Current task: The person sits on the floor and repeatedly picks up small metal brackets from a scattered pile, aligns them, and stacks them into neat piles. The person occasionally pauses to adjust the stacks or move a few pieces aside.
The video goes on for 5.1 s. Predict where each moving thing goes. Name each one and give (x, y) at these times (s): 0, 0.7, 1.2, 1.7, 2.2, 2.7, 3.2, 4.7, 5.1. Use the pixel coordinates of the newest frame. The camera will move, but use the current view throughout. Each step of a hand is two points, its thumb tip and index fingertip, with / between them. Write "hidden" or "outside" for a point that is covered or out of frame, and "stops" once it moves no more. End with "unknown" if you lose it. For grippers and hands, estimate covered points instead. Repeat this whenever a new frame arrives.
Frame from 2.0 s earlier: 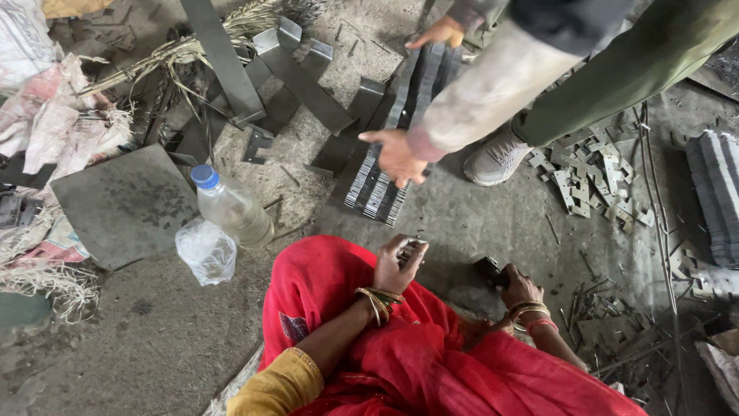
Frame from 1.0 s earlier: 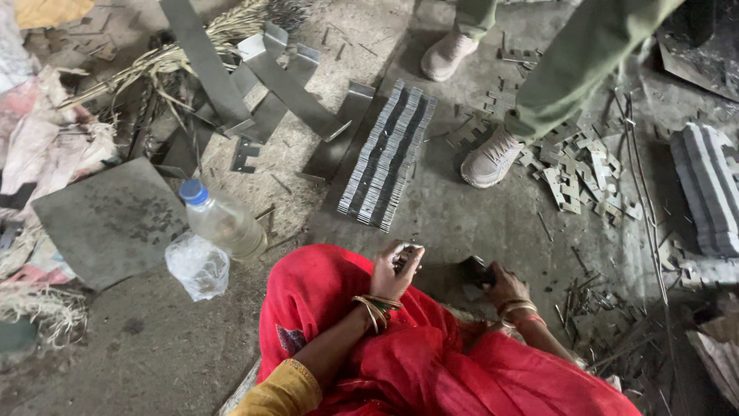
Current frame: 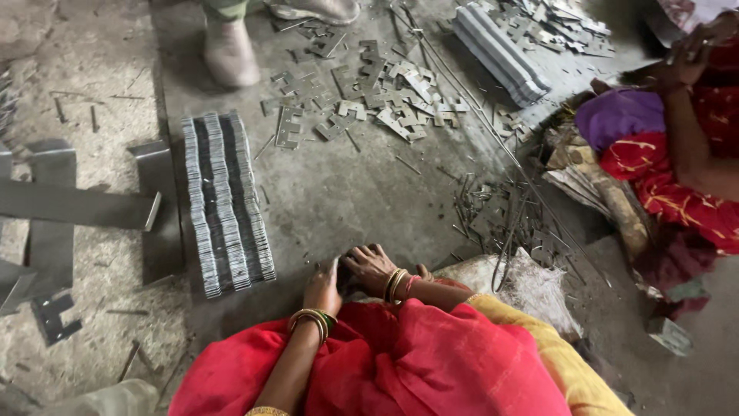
bent wire hook: (508, 243) (508, 243) (508, 243) (508, 243) (508, 243) (508, 243) (528, 248) (429, 142) (429, 178)
long thin metal rod: (493, 129) (493, 129) (493, 129) (493, 129) (497, 153) (511, 150) (526, 148) stops
loose pile of notched metal brackets: (387, 95) (387, 95) (387, 95) (387, 95) (387, 95) (387, 95) (387, 95) (401, 113) (384, 130)
left hand: (331, 286)/(335, 256) (334, 286)/(338, 255) (332, 289)/(336, 255) (346, 299)/(340, 269) (346, 302)/(342, 270) (347, 305)/(342, 268) stops
right hand: (349, 288)/(343, 259) (364, 284)/(347, 258) (357, 278)/(346, 254) (514, 228)/(519, 231) (546, 250)/(559, 255) (562, 236)/(574, 243) (523, 255)/(535, 265) (434, 178)/(434, 176) (432, 221)/(430, 207)

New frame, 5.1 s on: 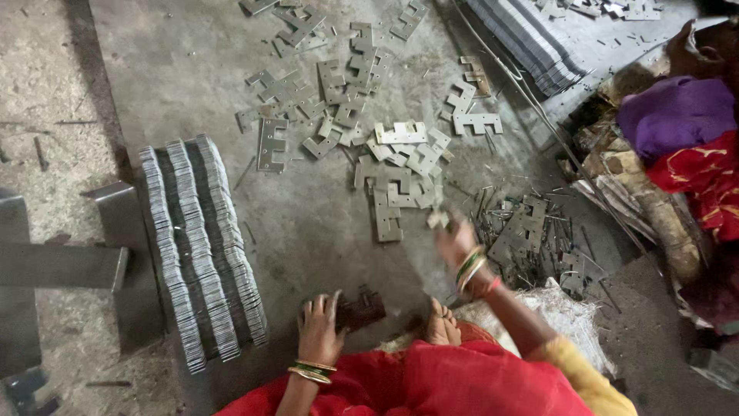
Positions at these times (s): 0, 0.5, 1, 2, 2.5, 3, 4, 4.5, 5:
bent wire hook: (442, 202) (439, 129) (390, 77) (394, 116) (314, 169) (453, 220) (364, 190) (472, 282) (478, 189)
loose pile of notched metal brackets: (387, 144) (378, 140) (358, 134) (355, 138) (358, 135) (378, 158) (364, 179) (404, 197) (407, 196)
left hand: (345, 332)/(337, 292) (349, 336)/(337, 289) (339, 311)/(332, 293) (323, 304)/(319, 291) (330, 324)/(326, 311) (334, 336)/(330, 324) outside outside outside
right hand: (437, 228)/(435, 209) (451, 175)/(458, 164) (422, 132)/(429, 117) (483, 165)/(477, 163) (377, 186)/(364, 165) (500, 240)/(494, 220) (409, 223)/(410, 201) (527, 306)/(517, 279) (491, 222)/(494, 198)

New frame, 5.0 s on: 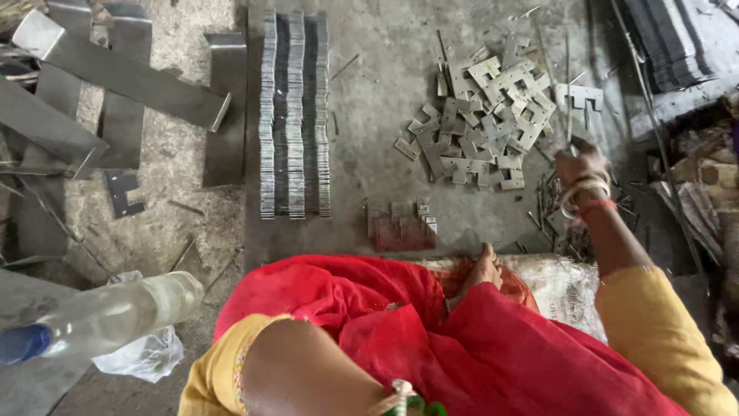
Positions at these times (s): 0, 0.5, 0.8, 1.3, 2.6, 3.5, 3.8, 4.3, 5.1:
bent wire hook: (569, 102) (570, 144) (634, 152) (673, 178) (641, 124) stops
small stack of notched metal brackets: hidden hidden hidden hidden hidden (442, 205) (417, 199) (431, 193) (423, 203)
left hand: (498, 335)/(517, 327) (437, 240)/(446, 224) (407, 221)/(408, 210) (412, 214)/(412, 203) (407, 201)/(404, 202) (434, 219)/(430, 209) (414, 195)/(417, 186) (420, 180)/(432, 180) (426, 196)/(423, 192)
right hand: (561, 154)/(570, 135) (553, 210)/(565, 195) (581, 202)/(595, 196) (606, 242)/(624, 235) (441, 176)/(442, 168) (465, 169)/(459, 156) (468, 185)/(481, 171) (479, 172)/(473, 142) (481, 174)/(484, 140)

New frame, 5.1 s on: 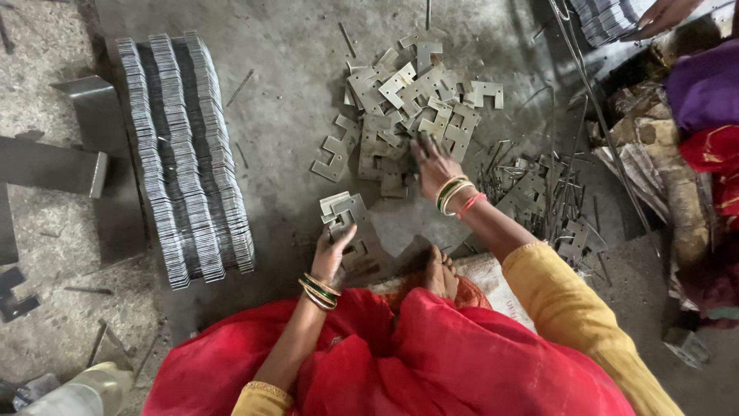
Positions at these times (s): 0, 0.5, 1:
right hand: (419, 175)/(416, 136) (421, 148)/(443, 133) (442, 134)/(461, 120)

